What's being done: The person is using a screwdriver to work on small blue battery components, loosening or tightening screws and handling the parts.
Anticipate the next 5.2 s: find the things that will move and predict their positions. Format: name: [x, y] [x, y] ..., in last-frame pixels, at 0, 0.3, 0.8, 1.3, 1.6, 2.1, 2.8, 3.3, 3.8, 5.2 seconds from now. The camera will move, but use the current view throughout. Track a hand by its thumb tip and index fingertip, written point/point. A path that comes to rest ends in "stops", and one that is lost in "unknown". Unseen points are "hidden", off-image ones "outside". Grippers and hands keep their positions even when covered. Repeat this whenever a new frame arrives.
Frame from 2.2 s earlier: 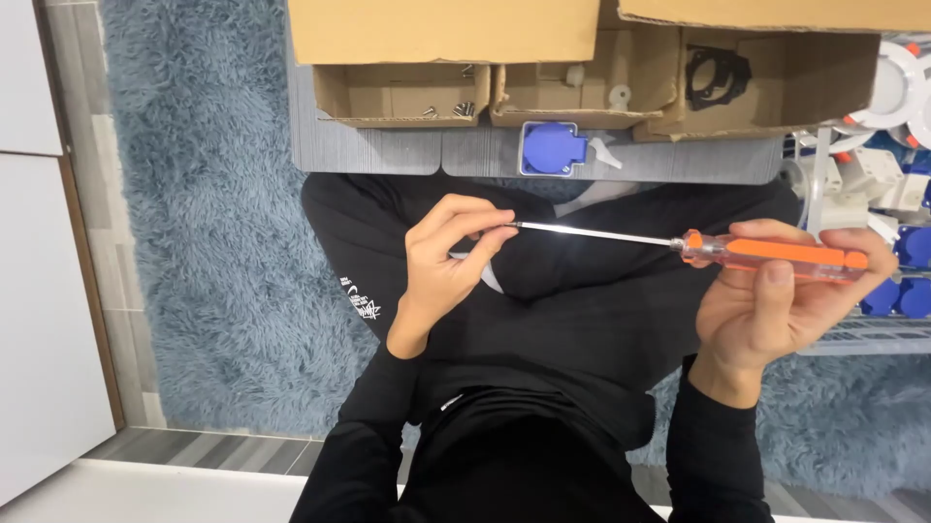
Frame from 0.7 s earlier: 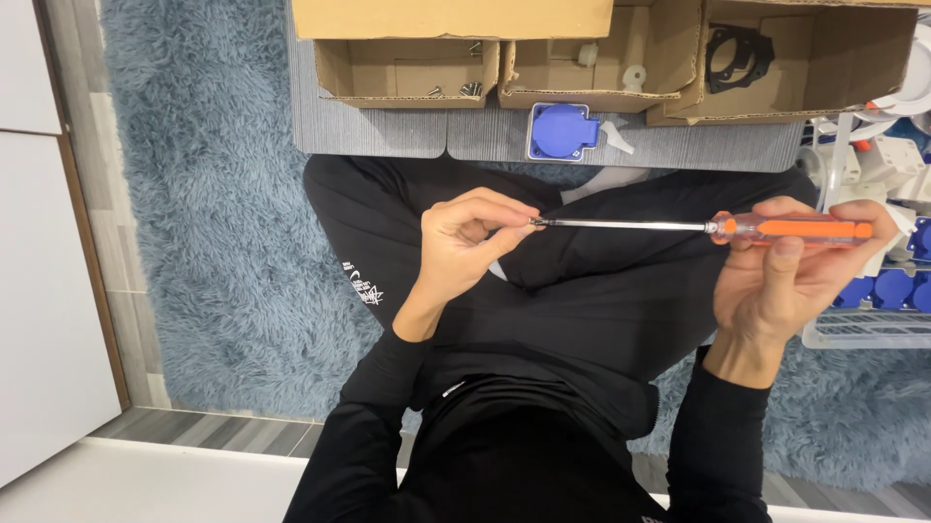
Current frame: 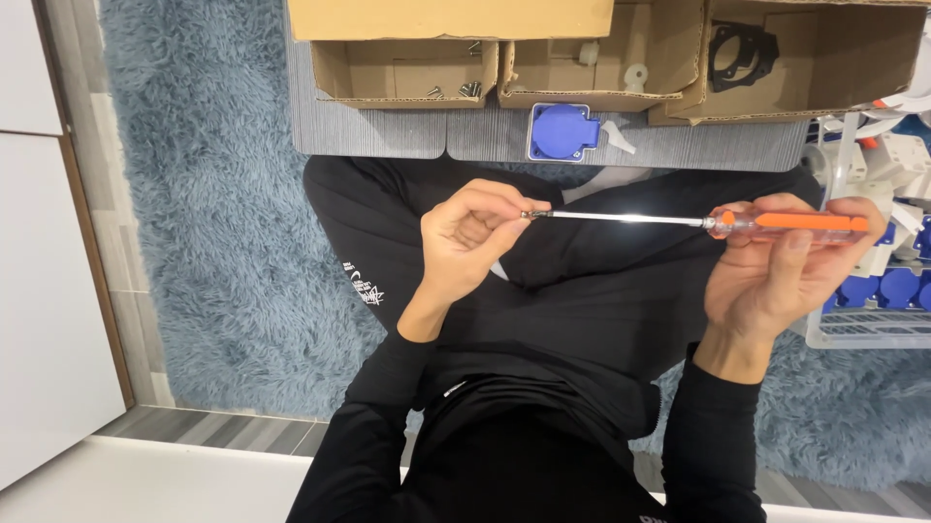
orange-handled screwdriver: [727, 222] [727, 224] [729, 213] [718, 228] [747, 220] [841, 173] [748, 126] [748, 126] [720, 116] [696, 143]
blue lidded socket component: [560, 132] [560, 132] [560, 132] [560, 124] [546, 132] [552, 151] [556, 157] [557, 157] [536, 153] [537, 131]
small metal screw: [531, 215] [536, 220] [561, 221] [556, 265] [567, 249] [616, 183] hidden hidden hidden hidden
left hand: [524, 231]/[511, 221] [527, 236]/[520, 229] [541, 239]/[546, 236] [555, 167]/[585, 135] [538, 173]/[572, 125] [586, 177]/[562, 133] [569, 181]/[567, 131] [569, 181]/[570, 132] [562, 179]/[560, 129] [577, 187]/[566, 122]
right hand: [796, 230]/[842, 213] [791, 228]/[843, 211] [785, 208]/[823, 185] [780, 217]/[858, 174] [794, 212]/[894, 166] [905, 168]/outside [716, 154]/[920, 22] [631, 127]/[820, 21] [673, 149]/[734, 36] [589, 122]/[718, 48]

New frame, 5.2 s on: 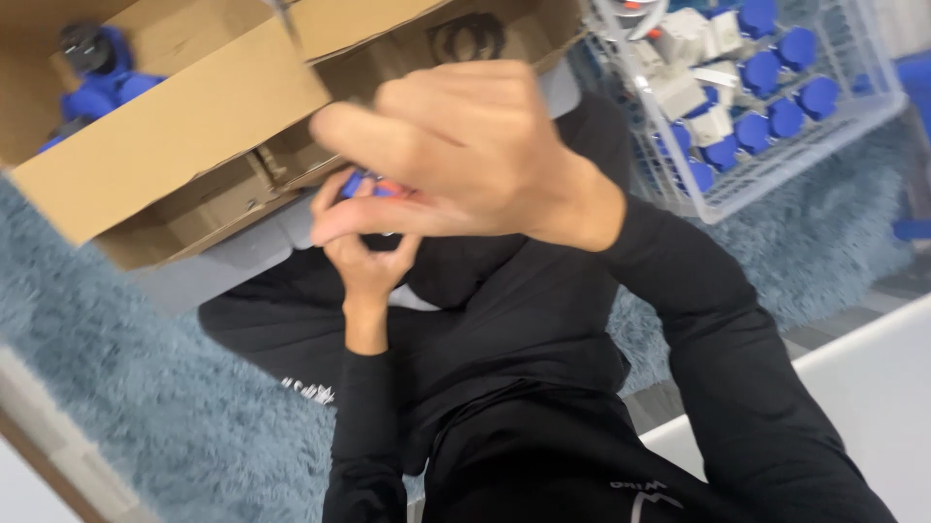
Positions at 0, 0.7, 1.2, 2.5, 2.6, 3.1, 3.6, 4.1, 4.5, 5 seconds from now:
orange-handled screwdriver: [393, 189] [412, 173] [391, 177] [410, 188] [416, 177] [418, 207] [424, 188] [422, 191] [424, 190] [420, 179]
blue lidded socket component: [361, 186] [380, 200] [383, 200] [382, 200] [382, 200] [385, 201] [384, 200] [388, 200] stops
right hand: [303, 214]/[330, 127] [358, 185]/[344, 126] [410, 200]/[324, 151] [393, 197]/[355, 151] [379, 184]/[368, 127] [453, 194]/[374, 179] [362, 186]/[376, 132] [411, 217]/[387, 149] [345, 222]/[384, 132] [405, 201]/[387, 130]

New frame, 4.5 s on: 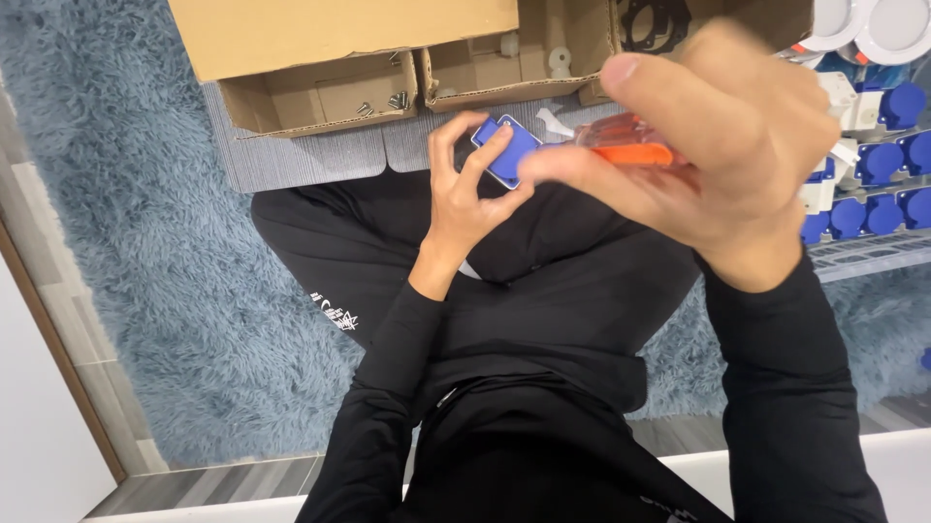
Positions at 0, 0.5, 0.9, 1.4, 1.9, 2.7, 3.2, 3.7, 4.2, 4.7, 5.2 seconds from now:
orange-handled screwdriver: [620, 144] [618, 131] [621, 132] [652, 142] [627, 86] [587, 84] [594, 77] [537, 71] [589, 84] [566, 98] [608, 93]
blue lidded socket component: [508, 151] [508, 154] [507, 156] [515, 156] [506, 151] [508, 149] [503, 149] [496, 174] [502, 160] [506, 175] [511, 149]
left hand: [527, 176]/[509, 130] [531, 164]/[503, 133] [534, 162]/[501, 137] [545, 167]/[511, 137] [534, 159]/[501, 129] [533, 153]/[496, 129] [529, 154]/[491, 130] [529, 154]/[485, 149] [534, 159]/[496, 137] [539, 152]/[487, 132] [537, 155]/[497, 131]
right hand: [512, 153]/[609, 68] [579, 151]/[619, 66] [544, 151]/[679, 63] [652, 196]/[645, 112] [564, 57]/outside [546, 79]/[578, 1] [583, 126]/outside [531, 38]/outside [592, 108]/[573, 23] [515, 77]/[567, 21] [604, 123]/[565, 17]

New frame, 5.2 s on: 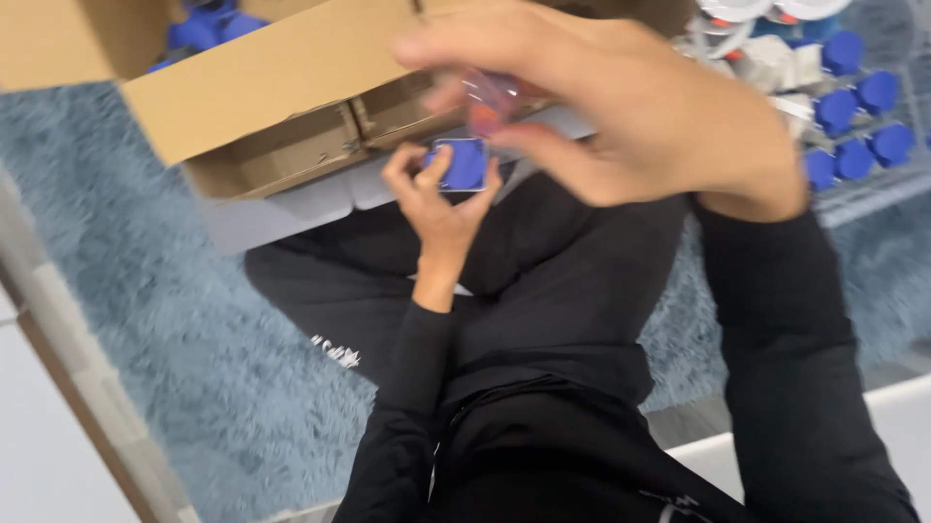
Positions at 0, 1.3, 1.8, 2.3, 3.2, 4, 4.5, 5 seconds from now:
orange-handled screwdriver: [489, 105] [631, 130] [615, 147] [601, 161] [503, 110] [562, 190] [569, 195] [576, 192]
blue lidded socket component: [460, 164] [473, 169] [470, 163] [504, 178] [444, 148] stops
small metal screw: hidden hidden hidden hidden hidden [414, 232] [435, 232] [452, 229]
left hand: [489, 164]/[442, 150] [508, 178]/[466, 153] [509, 179]/[474, 150] [542, 203]/[499, 165] [464, 207]/[418, 185] [423, 239]/[417, 222] [435, 238]/[431, 226] [446, 240]/[444, 222]
right hand: [503, 130]/[420, 49] [609, 110]/[587, 114] unknown

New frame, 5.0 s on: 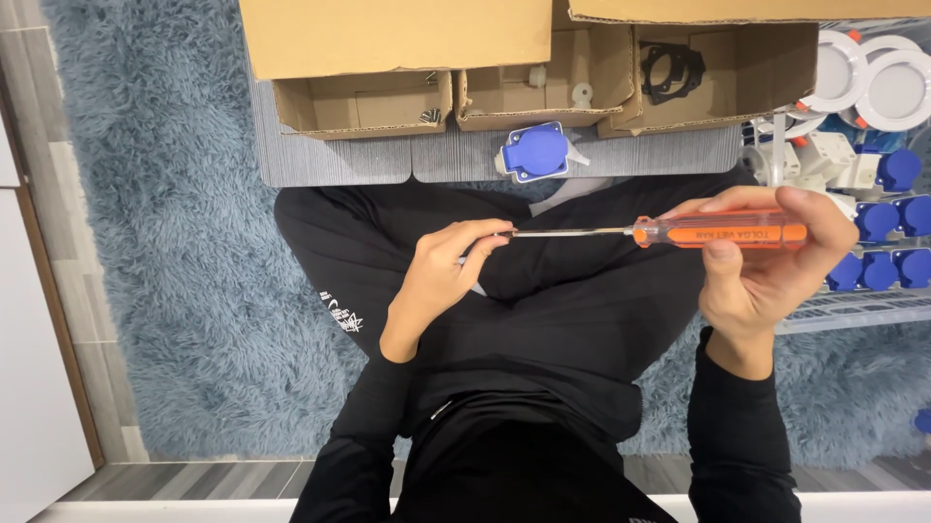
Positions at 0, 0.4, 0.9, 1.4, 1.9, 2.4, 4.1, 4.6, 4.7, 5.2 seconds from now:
orange-handled screwdriver: [666, 231] [665, 235] [662, 242] [663, 240] [655, 234] [718, 186] [704, 102] [690, 100] [690, 98] [685, 115]
blue lidded socket component: [535, 151] [535, 151] [535, 151] [535, 151] [535, 151] [535, 151] [554, 178] stops
small metal screw: [511, 234] [515, 239] [511, 250] [507, 245] [514, 248] [562, 208] [601, 160] [613, 157] [609, 158] hidden
left hand: [501, 242]/[505, 225] [505, 251]/[516, 230] [503, 254]/[515, 241] [506, 254]/[511, 231] [512, 256]/[517, 229] [530, 228]/[525, 194] [569, 202]/[547, 145] stops
right hand: [709, 233]/[785, 197] [709, 236]/[783, 199] [706, 243]/[779, 206] [711, 244]/[780, 205] [680, 231]/[751, 193] [738, 175]/[762, 134] [595, 108]/[733, 58] [662, 141]/[701, 73] [648, 132]/[712, 65] [575, 112]/[683, 103]

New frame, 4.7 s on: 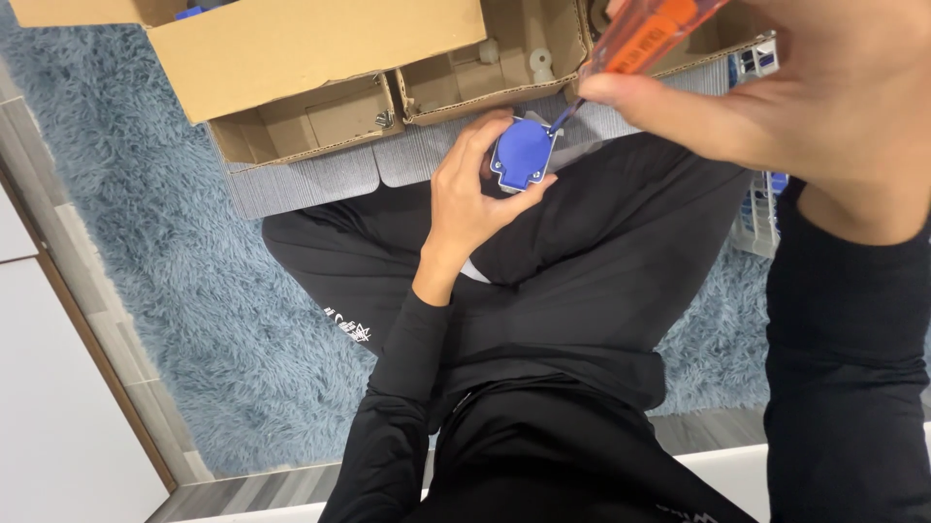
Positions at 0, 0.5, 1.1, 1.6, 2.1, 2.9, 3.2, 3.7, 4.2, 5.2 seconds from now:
orange-handled screwdriver: [628, 46] [631, 66] [585, 79] [567, 105] [578, 85] [595, 87] [594, 71] [592, 107] [591, 107] [605, 84]
blue lidded socket component: [522, 153] [526, 152] [513, 166] [522, 143] [511, 167] [516, 154] [517, 156] [514, 173] [518, 155] [519, 155]
right hand: [592, 94]/[645, 4] [512, 87]/[627, 52] [517, 117]/[531, 11] [483, 129]/[522, 20] [536, 115]/[535, 21] [607, 117]/[551, 9] [553, 111]/[554, 5] [470, 137]/[552, 16] [586, 127]/[552, 50] [558, 125]/[565, 16]

